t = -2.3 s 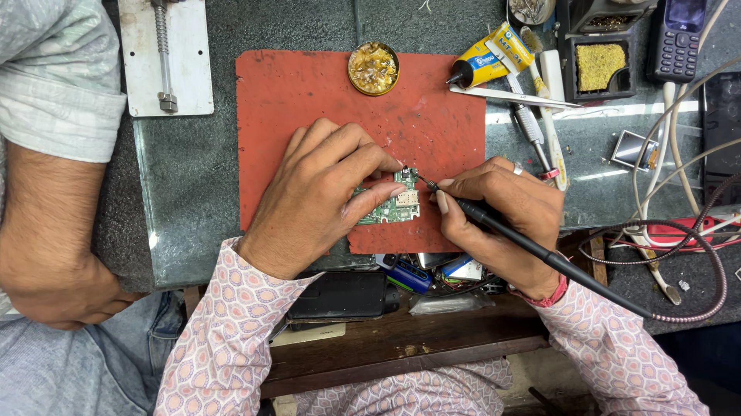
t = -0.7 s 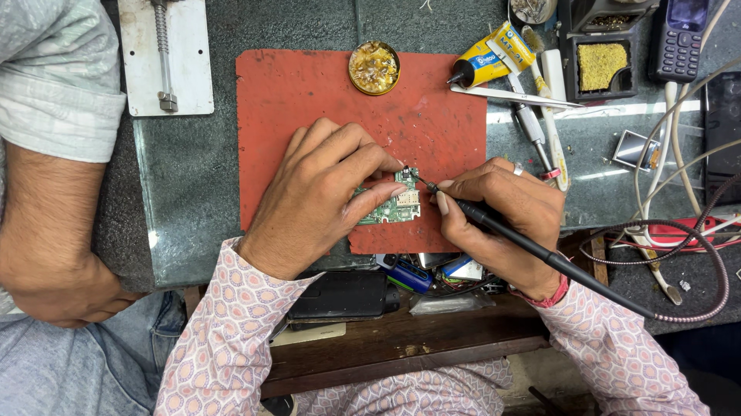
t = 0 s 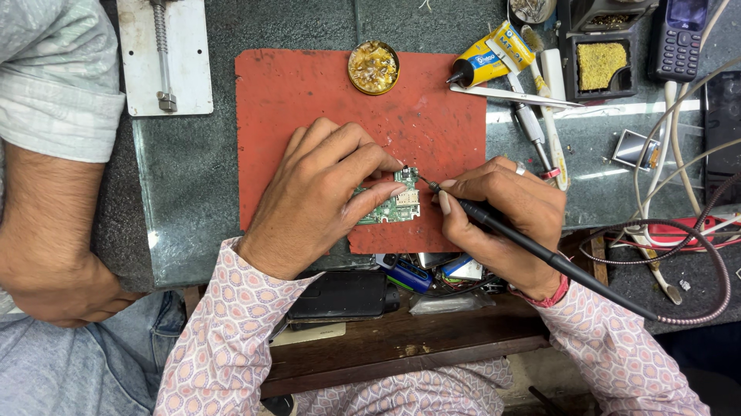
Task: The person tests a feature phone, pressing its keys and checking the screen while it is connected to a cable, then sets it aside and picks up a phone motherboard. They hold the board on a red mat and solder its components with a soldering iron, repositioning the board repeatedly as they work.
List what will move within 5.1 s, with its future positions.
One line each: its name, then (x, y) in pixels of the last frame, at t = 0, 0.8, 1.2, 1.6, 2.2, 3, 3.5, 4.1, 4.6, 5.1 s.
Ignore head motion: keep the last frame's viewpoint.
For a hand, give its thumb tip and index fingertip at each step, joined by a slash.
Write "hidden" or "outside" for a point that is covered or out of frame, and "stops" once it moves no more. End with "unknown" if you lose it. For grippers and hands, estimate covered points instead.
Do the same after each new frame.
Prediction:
green phone motherboard: (389, 207) (390, 207) (389, 208) (388, 208) (389, 209) (393, 220) (388, 222) (413, 193) (410, 167) (407, 144)
black soldering iron: (530, 245) (528, 241) (531, 248) (528, 248) (529, 248) (575, 241) (587, 235) (616, 201) (599, 182) (570, 179)
left hand: (396, 196)/(387, 171) (396, 196)/(387, 172) (396, 197)/(387, 172) (396, 198)/(385, 172) (394, 197)/(385, 173) (374, 281)/(425, 179) (386, 244)/(412, 165) (395, 146)/(399, 129) (403, 227)/(414, 125) (406, 205)/(402, 101)
right hand: (445, 195)/(455, 193) (440, 194)/(453, 191) (445, 197)/(457, 199) (442, 201)/(454, 202) (442, 200)/(454, 201) (494, 181)/(494, 174) (500, 175)/(501, 172) (506, 161)/(510, 160) (491, 149)/(490, 150) (471, 142)/(477, 132)

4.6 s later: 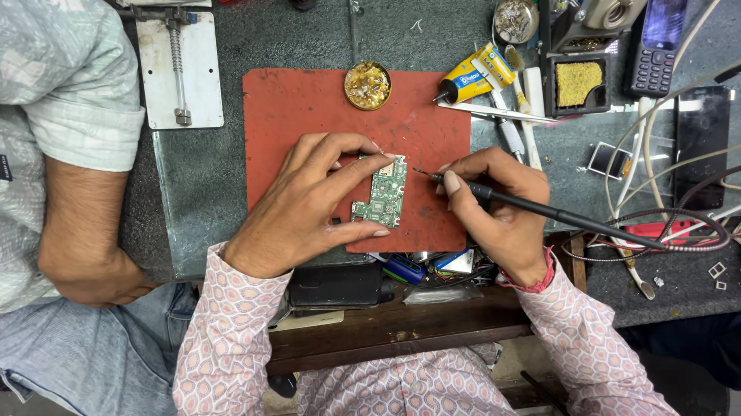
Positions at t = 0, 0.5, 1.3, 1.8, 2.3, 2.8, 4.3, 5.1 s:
green phone motherboard: (386, 192) (384, 172) (385, 168) (386, 174) stops
black soldering iron: (533, 207) (511, 204) (499, 200) (503, 204) (505, 208) (503, 209) (511, 212) (508, 213)
left hand: (380, 238)/(388, 160) (384, 220)/(380, 139) (385, 215)/(380, 134) (388, 220)/(381, 139) (386, 223)/(380, 145) stops
right hand: (452, 176)/(452, 176) (437, 170)/(442, 162) (431, 166)/(434, 157) (431, 170)/(435, 159) (432, 173)/(435, 164) (431, 175)/(435, 166) stops

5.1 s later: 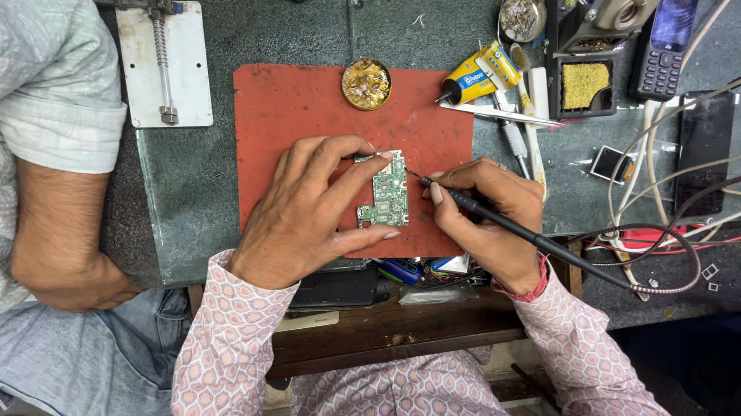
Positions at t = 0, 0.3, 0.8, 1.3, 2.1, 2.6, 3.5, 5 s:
green phone motherboard: (389, 191) (390, 191) (388, 191) (387, 190) (387, 190) (386, 189) (386, 189) (376, 202)
left hand: (389, 240)/(383, 157) (390, 239)/(385, 157) (388, 241)/(384, 158) (389, 241)/(382, 159) (387, 239)/(382, 157) (388, 239)/(382, 156) (387, 239)/(384, 156) (375, 249)/(370, 157)
right hand: (437, 187)/(442, 183) (438, 188)/(442, 183) (436, 188)/(441, 184) (436, 188)/(441, 184) (437, 188)/(443, 184) (437, 188)/(441, 182) (435, 190)/(438, 183) (450, 181)/(442, 173)

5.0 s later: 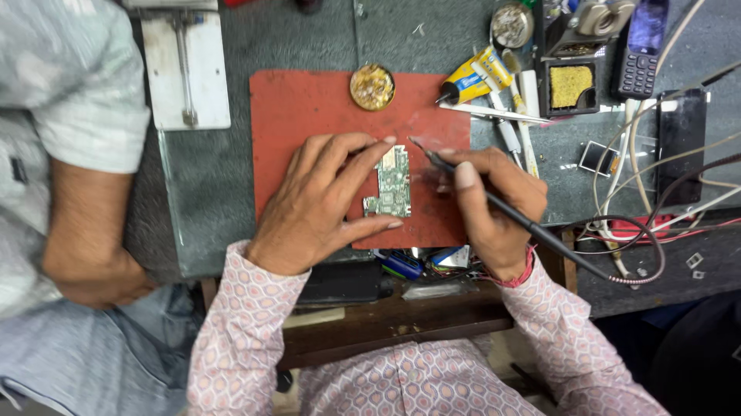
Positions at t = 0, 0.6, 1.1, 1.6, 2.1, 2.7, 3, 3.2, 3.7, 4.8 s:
green phone motherboard: (393, 184) (394, 164) (395, 158) (395, 160) stops
black soldering iron: (509, 209) (486, 205) (486, 199) (486, 201) stops
left hand: (391, 226)/(387, 143) (396, 210)/(387, 131) (394, 205)/(388, 123) (394, 207)/(390, 123) (393, 207)/(390, 124) stops
right hand: (457, 162)/(450, 156) (439, 171)/(447, 157) (437, 163)/(444, 150) (437, 166)/(443, 153) (437, 165)/(443, 155) (436, 166)/(442, 157) stops

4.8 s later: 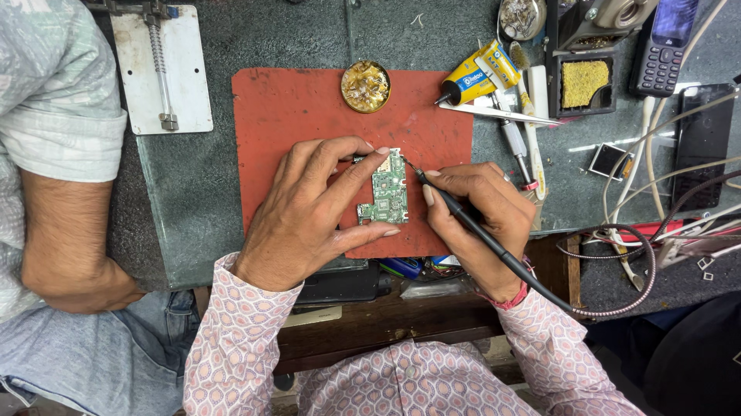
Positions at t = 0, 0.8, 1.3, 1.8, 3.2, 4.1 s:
green phone motherboard: (389, 188) (388, 189) (389, 190) (374, 191) (383, 195) (386, 198)
black soldering iron: (484, 235) (483, 237) (482, 238) (470, 228) (476, 241) (486, 248)
left hand: (388, 238)/(383, 151) (387, 239)/(383, 152) (387, 238)/(383, 153) (380, 235)/(361, 158) (383, 244)/(377, 158) (378, 238)/(377, 162)

